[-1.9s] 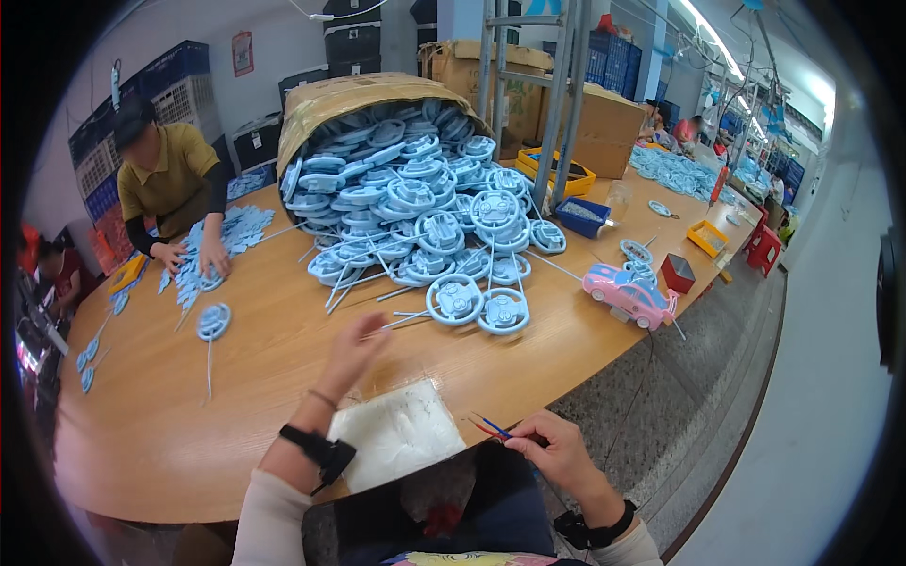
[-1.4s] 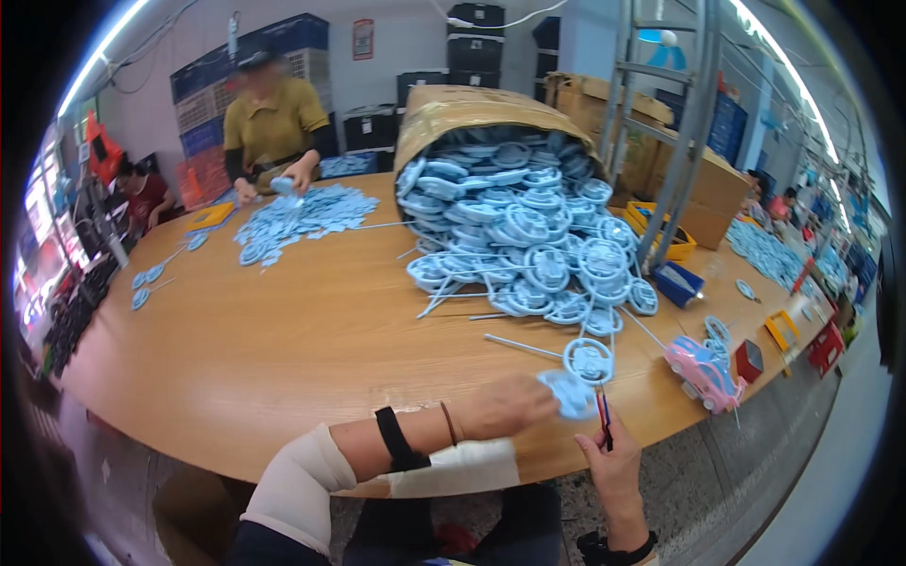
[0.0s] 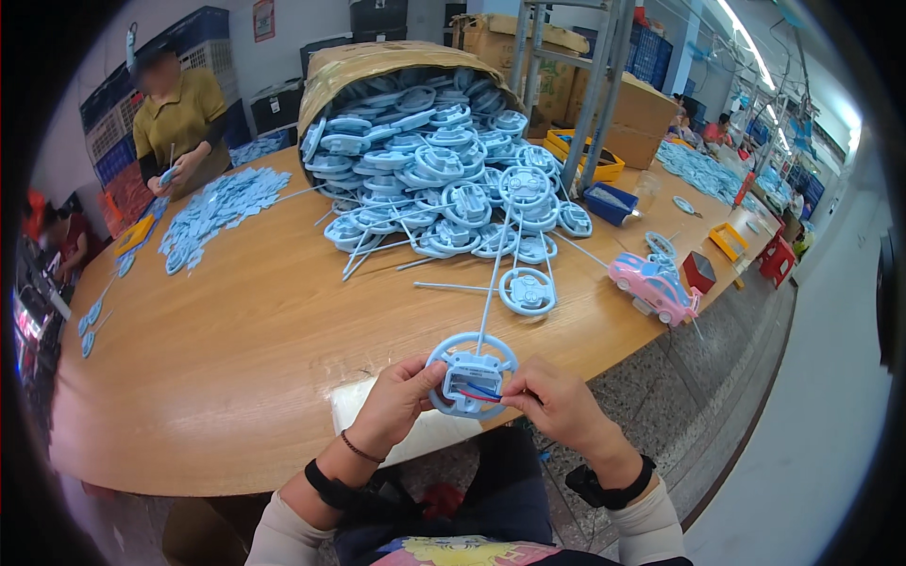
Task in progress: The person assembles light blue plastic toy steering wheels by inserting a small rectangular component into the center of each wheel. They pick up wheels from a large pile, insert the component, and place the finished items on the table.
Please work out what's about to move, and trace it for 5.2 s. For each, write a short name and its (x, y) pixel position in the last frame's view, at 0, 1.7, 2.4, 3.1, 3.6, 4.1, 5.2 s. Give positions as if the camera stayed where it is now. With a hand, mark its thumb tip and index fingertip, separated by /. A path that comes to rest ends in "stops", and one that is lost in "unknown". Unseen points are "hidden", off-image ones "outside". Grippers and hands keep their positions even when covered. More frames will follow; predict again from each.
red and blue wire test probe: (488, 395) (543, 315) (539, 308) (528, 341) (401, 458) (374, 480) (404, 429)
light blue toy steering wheel with antenna: (471, 376) (286, 342) (319, 346) (180, 282) stops
light blue toy steering wheel with antenna: (527, 290) (527, 290) (525, 299) (495, 327) (454, 347) stops
left hand: (439, 363)/(454, 362) (258, 328)/(282, 321) (298, 342)/(312, 333) (216, 268)/(229, 266) (345, 230)/(355, 221) (349, 240)/(358, 232) (386, 277)/(389, 271)
right hand: (509, 399)/(514, 391) (543, 332)/(549, 319) (541, 320)/(551, 313) (515, 348)/(526, 340) (397, 466)/(385, 449) (366, 493)/(370, 477) (378, 455)/(387, 435)

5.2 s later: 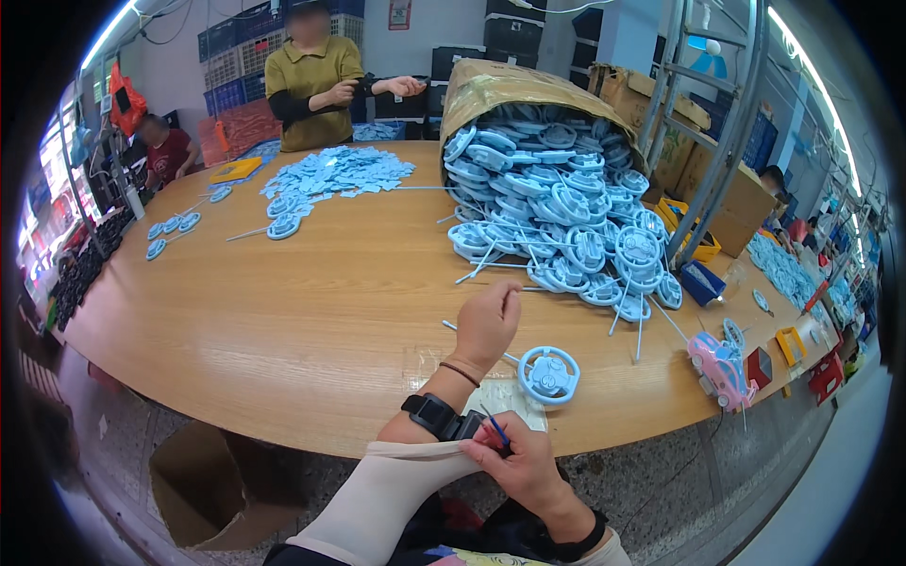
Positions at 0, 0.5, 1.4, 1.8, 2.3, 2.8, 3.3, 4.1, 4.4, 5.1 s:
red and blue wire test probe: (498, 432) (490, 468) (524, 435) (696, 349) (741, 344) (761, 353) (764, 349) (580, 383) (643, 393) (600, 421)
light blue toy steering wheel with antenna: (548, 375) (548, 375) (548, 375) (548, 375) (548, 375) (548, 375) (548, 375) (566, 373) (585, 381) (577, 390)
left hand: (514, 292)/(516, 288) (436, 248)/(441, 235) (437, 250)/(448, 243) (579, 530)/(584, 527) (597, 539)/(611, 529) (603, 508)/(610, 505) (598, 514)/(600, 511) (502, 315)/(504, 309) (562, 374)/(576, 377) (550, 374)/(564, 368)
right hand: (465, 448)/(480, 433) (464, 474)/(473, 457) (498, 431)/(493, 433) (693, 338)/(672, 350) (744, 329)/(724, 334) (763, 337)/(743, 340) (764, 335)/(745, 337) (570, 394)/(581, 385) (618, 401)/(624, 390) (611, 436)/(623, 428)

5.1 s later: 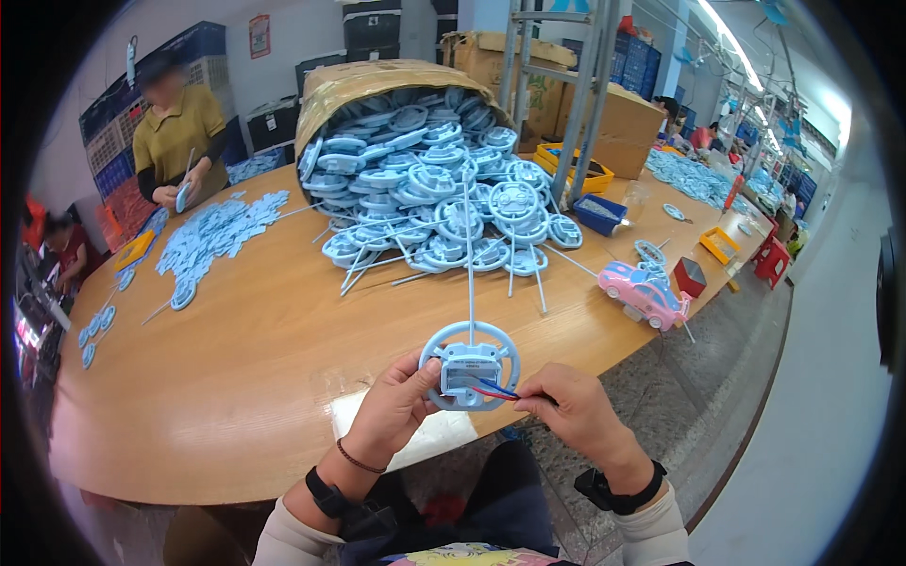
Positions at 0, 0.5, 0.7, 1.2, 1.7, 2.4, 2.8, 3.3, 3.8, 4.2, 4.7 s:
red and blue wire test probe: (501, 393) (555, 399) (560, 412) (553, 415) (541, 413) (538, 412) (532, 428) (525, 417) (582, 401) (525, 432) (442, 465)
light blue toy steering wheel with antenna: (470, 368) (538, 376) (543, 390) (542, 392) (524, 390) (521, 386) (522, 405) (514, 396) (224, 287) (199, 291) (170, 297)
left hand: (433, 362)/(451, 350) (510, 368)/(523, 360) (520, 380)/(531, 370) (518, 384)/(527, 372) (495, 385)/(508, 375) (490, 380)/(505, 368) (495, 396)/(509, 384) (487, 388)/(500, 379) (221, 289)/(244, 272) (133, 269)/(133, 238) (431, 251)/(447, 250)
right hand: (520, 405)/(529, 394) (574, 412)/(585, 405) (575, 426)/(583, 419) (566, 430)/(578, 424) (557, 427)/(567, 421) (551, 422)/(568, 389) (543, 443)/(537, 401) (537, 428)/(533, 395) (583, 415)/(586, 413) (506, 451)/(512, 446) (446, 471)/(444, 446)

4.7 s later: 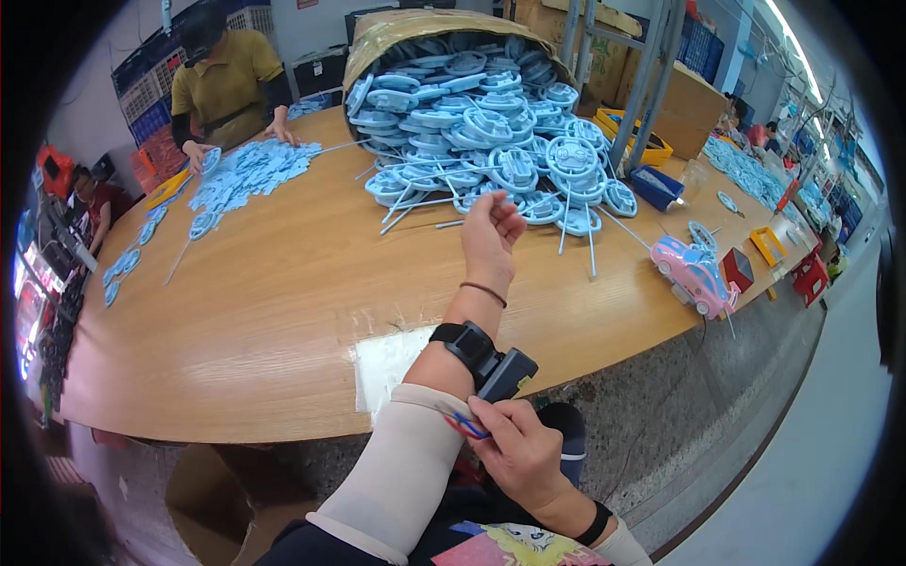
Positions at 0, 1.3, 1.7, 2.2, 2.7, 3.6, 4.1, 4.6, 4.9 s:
red and blue wire test probe: (470, 426) (505, 348) (506, 415) (481, 432) (478, 446) (664, 345) (768, 331) (742, 318) (736, 319)
left hand: (486, 194)/(502, 195) (583, 333)/(582, 331) (572, 284)/(564, 276) (469, 140)/(489, 134) (466, 173)/(480, 169) (306, 169)/(295, 152) (627, 504)/(631, 498) (621, 519)/(635, 507) (621, 505)/(624, 498)
right hand: (473, 433)/(476, 404) (475, 396)/(467, 361) (481, 444)/(479, 423) (487, 440)/(486, 428) (485, 448)/(484, 439) (634, 377)/(624, 369) (740, 338)/(738, 330) (715, 327)/(711, 319) (711, 328)/(708, 319)

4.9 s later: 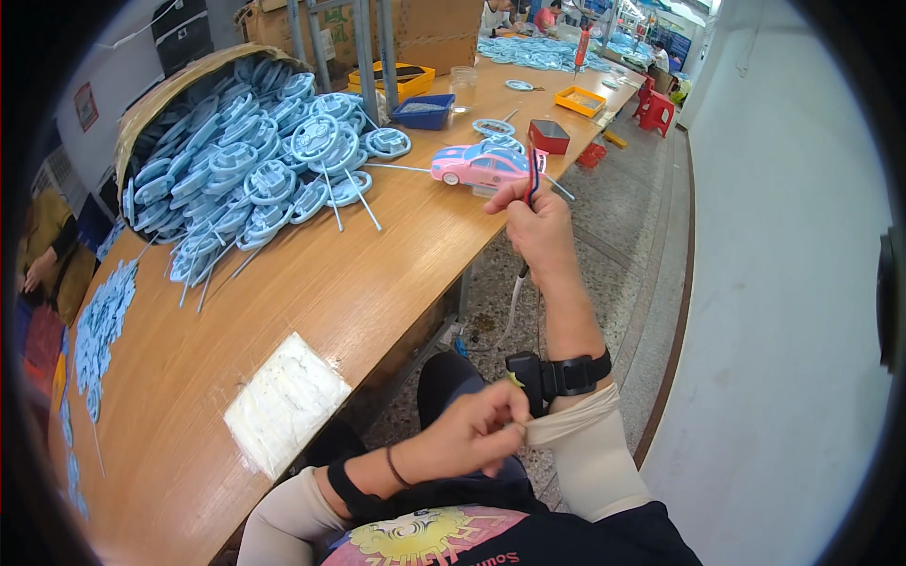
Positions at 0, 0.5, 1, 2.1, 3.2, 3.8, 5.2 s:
red and blue wire test probe: (534, 181) (513, 186) (515, 209) (445, 270) (425, 291) (390, 309) (338, 359)
light blue toy steering wheel with antenna: (317, 139) (317, 139) (317, 139) (317, 139) (323, 141) (327, 239) (329, 345)
left hand: (520, 433)/(518, 424) (495, 418)/(499, 396) (451, 346)/(445, 338) (205, 204)/(210, 196) (325, 168)/(313, 131) (306, 244)/(307, 231) (298, 353)/(314, 339)
right hand: (510, 206)/(499, 201) (492, 217)/(481, 210) (490, 227)/(487, 219) (438, 279)/(438, 283) (426, 297)/(415, 294) (407, 319)/(408, 311) (368, 363)/(340, 353)

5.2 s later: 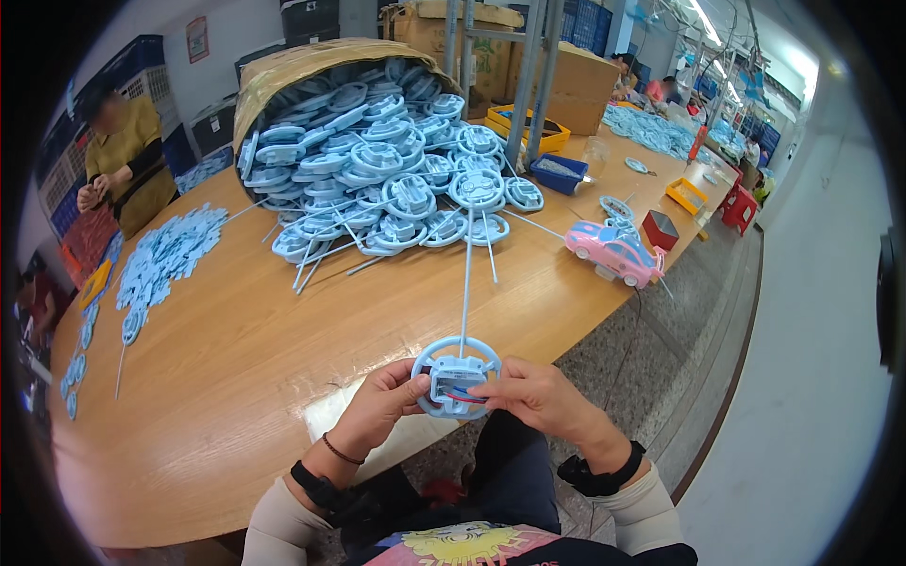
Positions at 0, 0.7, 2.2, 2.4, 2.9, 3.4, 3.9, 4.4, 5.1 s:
red and blue wire test probe: (469, 395) (472, 409) (488, 370) (473, 386) (467, 395) (463, 396) (464, 393) (463, 396) (475, 369)
light blue toy steering wheel with antenna: (456, 378) (459, 387) (203, 254) stops
light blue toy steering wheel with antenna: (477, 188) (477, 188) (472, 340) (462, 358) (451, 377) (451, 378) (453, 375) (452, 377) (237, 289)
left hand: (425, 378)/(438, 367) (424, 371)/(455, 377) (441, 320)/(451, 330) (432, 341)/(443, 349) (419, 361)/(432, 360) (421, 364)/(434, 361) (425, 364)/(434, 357) (422, 363)/(451, 370) (257, 294)/(290, 284)
right hand: (493, 405)/(476, 391) (489, 423)/(477, 407) (521, 380)/(499, 363) (507, 396)/(481, 380) (503, 402)/(475, 392) (491, 403)/(468, 392) (480, 402)/(481, 392) (479, 405)/(483, 395) (487, 381)/(486, 382)

